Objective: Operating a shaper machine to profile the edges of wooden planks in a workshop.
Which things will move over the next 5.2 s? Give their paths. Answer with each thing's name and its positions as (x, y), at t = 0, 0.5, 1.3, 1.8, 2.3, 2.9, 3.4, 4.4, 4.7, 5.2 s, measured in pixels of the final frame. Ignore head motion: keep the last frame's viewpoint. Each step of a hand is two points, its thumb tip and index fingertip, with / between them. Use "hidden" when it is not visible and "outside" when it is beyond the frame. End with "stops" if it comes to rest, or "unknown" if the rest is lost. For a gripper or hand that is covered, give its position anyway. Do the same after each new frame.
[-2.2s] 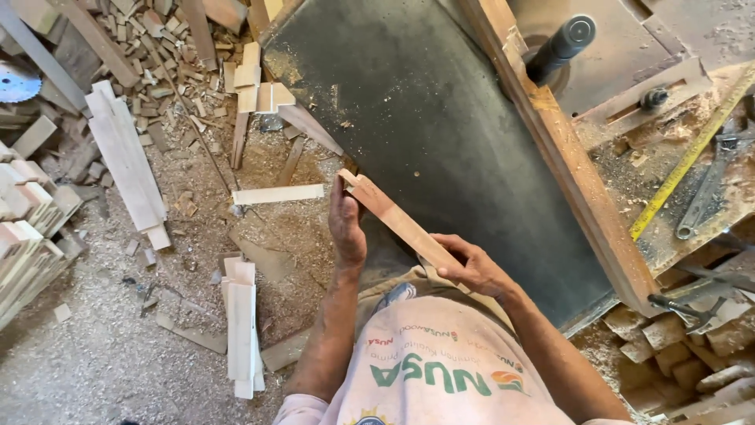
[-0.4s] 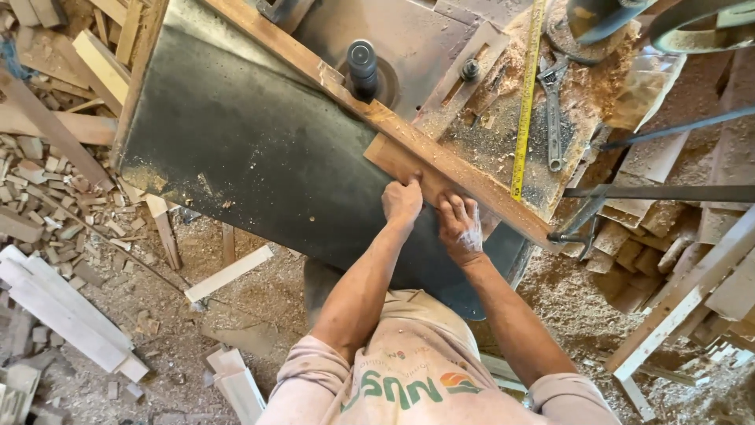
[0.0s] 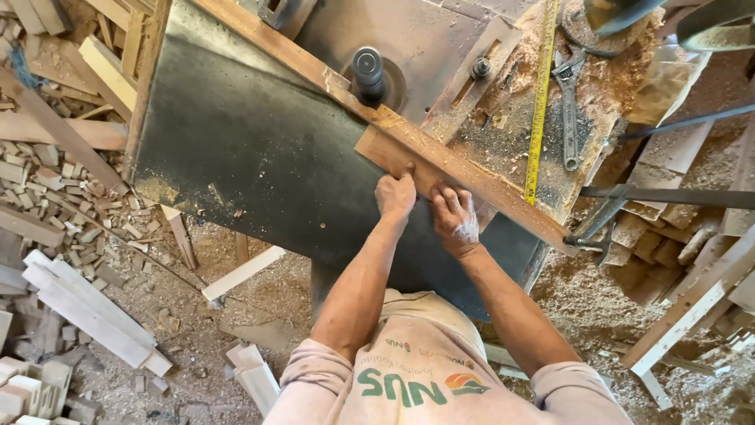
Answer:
short grooved wooden plank with tenon ends: (422, 174) (407, 160) (371, 137) (342, 116) (308, 94) (255, 61) (201, 90) (432, 243) (450, 216) (452, 195)
left hand: (403, 168)/(402, 186) (387, 155)/(386, 172) (353, 124)/(353, 149) (324, 103)/(326, 126) (290, 80)/(293, 103) (235, 50)/(243, 69) (217, 82)/(162, 75) (454, 266)/(458, 248) (438, 220)/(425, 232) (435, 184)/(434, 204)
right hand: (433, 198)/(431, 191) (416, 183)/(416, 176) (383, 156)/(380, 154) (356, 137)/(349, 129) (318, 113)/(312, 107) (265, 78)/(257, 74) (209, 137)/(199, 122) (450, 279)/(471, 246) (464, 252)/(480, 231) (461, 219)/(464, 210)

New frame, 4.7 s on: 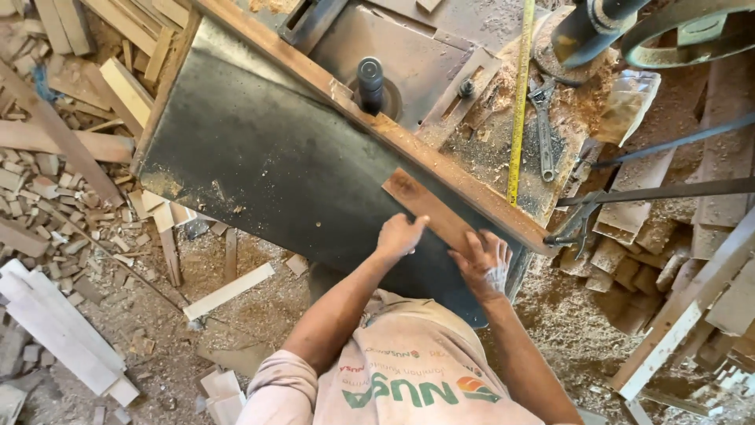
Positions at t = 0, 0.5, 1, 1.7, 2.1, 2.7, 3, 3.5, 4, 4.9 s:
short grooved wooden plank with tenon ends: (439, 217) (441, 197) (417, 179) (398, 160) (386, 151) (366, 138) (353, 128) (328, 111) (306, 94) (238, 56)
left hand: (427, 219)/(415, 232) (425, 185)/(424, 205) (404, 166)/(403, 188) (384, 152)/(381, 166) (378, 137)/(373, 161) (352, 125)/(348, 147) (339, 116)/(335, 138) (314, 96)/(312, 117) (292, 80)/(290, 101) (222, 44)/(222, 65)
right hand: (451, 254)/(467, 232) (449, 221)/(451, 210) (427, 201)/(428, 192) (407, 183)/(407, 174) (397, 173)/(396, 165) (376, 155)/(376, 155) (363, 144)/(360, 137) (340, 130)/(335, 119) (316, 109)/(314, 105) (248, 73)/(243, 67)

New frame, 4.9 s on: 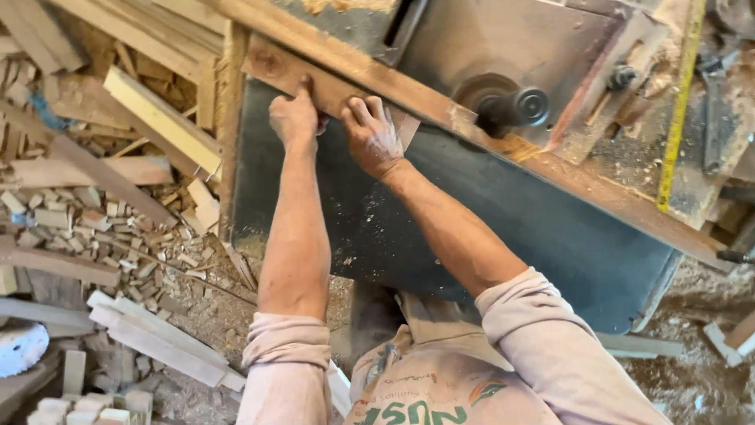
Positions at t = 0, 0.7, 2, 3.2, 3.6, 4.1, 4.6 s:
short grooved wooden plank with tenon ends: (330, 94) (350, 251) (488, 292) (524, 315) (561, 308) (597, 243) (597, 229)
left hand: (305, 80)/(305, 104) (347, 252)/(321, 224) (493, 301)/(467, 283) (526, 324)/(543, 310) (563, 322)/(548, 297) (593, 250)/(574, 259) (577, 228)/(569, 236)
right hand: (352, 119)/(345, 114) (392, 314)/(399, 261) (552, 301)/(565, 279) (577, 361)/(587, 342) (580, 352)/(607, 300) (602, 274)/(621, 254) (599, 248)/(610, 237)

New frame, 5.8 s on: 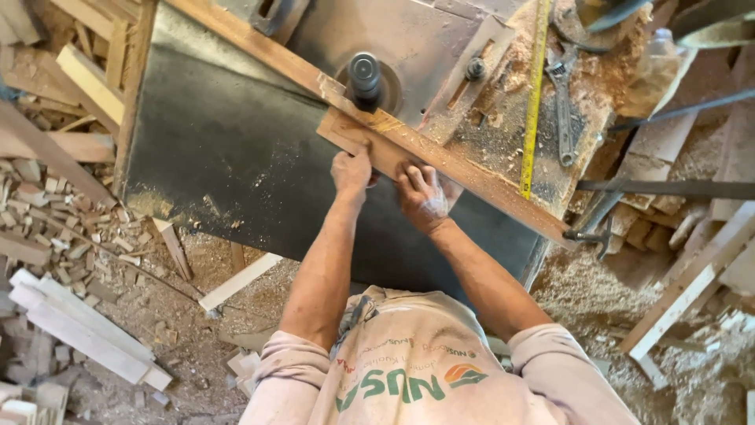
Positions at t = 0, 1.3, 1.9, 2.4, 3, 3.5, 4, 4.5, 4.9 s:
short grooved wooden plank with tenon ends: (388, 157) (370, 213) (366, 232) (369, 233) (369, 235) (410, 230) (448, 212) (436, 191) (398, 167)
left hand: (361, 145)/(362, 161) (344, 198)/(346, 215) (346, 247)/(351, 260) (365, 257)/(363, 266) (389, 262)/(379, 265) (392, 239)/(386, 248) (445, 215)/(446, 234) (432, 183)/(421, 200) (389, 162)/(383, 178)
right hand: (399, 178)/(397, 169) (383, 237)/(377, 219) (424, 265)/(434, 258) (422, 270)/(429, 256) (420, 267)/(429, 256) (459, 268)/(473, 247) (464, 251)/(469, 235) (449, 214)/(447, 203) (408, 189)/(406, 179)

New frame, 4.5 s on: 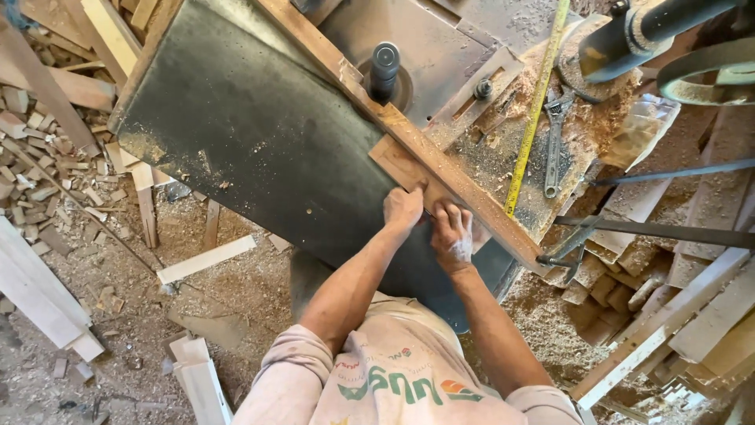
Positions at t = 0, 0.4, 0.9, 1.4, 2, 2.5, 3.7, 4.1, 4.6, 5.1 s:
short grooved wooden plank with tenon ends: (427, 191) (396, 159) (361, 124) (319, 80) (262, 35) (131, 29) hidden hidden hidden hidden
left hand: (425, 181)/(410, 199) (389, 152)/(379, 169) (351, 117)/(340, 133) (308, 65)/(305, 92) (253, 42)/(255, 56) (93, 50)/(100, 67) outside (161, 190)/(172, 199) (223, 188)/(228, 190) (204, 179)/(206, 187)
right hand: (434, 215)/(435, 203) (401, 182)/(402, 172) (370, 146)/(366, 135) (328, 109)/(321, 94) (273, 68)/(262, 55) (141, 65)/(146, 37) (125, 24)/(128, 15) (120, 7)/(132, 7) unknown

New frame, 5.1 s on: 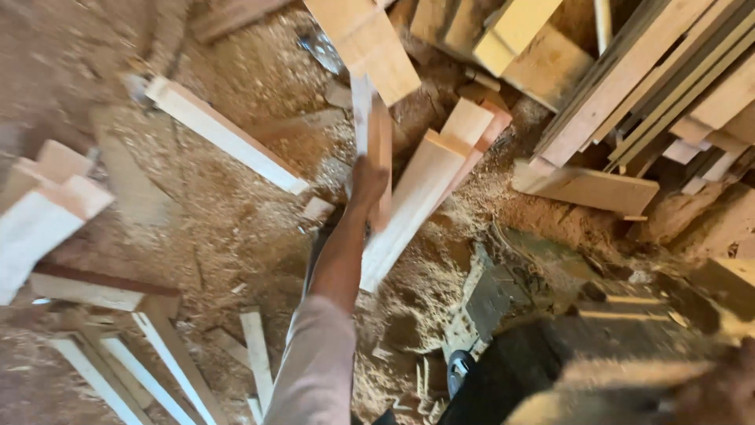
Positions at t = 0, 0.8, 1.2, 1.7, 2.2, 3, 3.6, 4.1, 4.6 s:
reddish wooden plank with tenon ends: (373, 148) hidden hidden outside outside outside outside outside outside
left hand: (383, 169)/(369, 162) outside outside outside outside outside outside outside outside
right hand: (721, 352)/(751, 341) outside outside outside outside outside outside outside outside

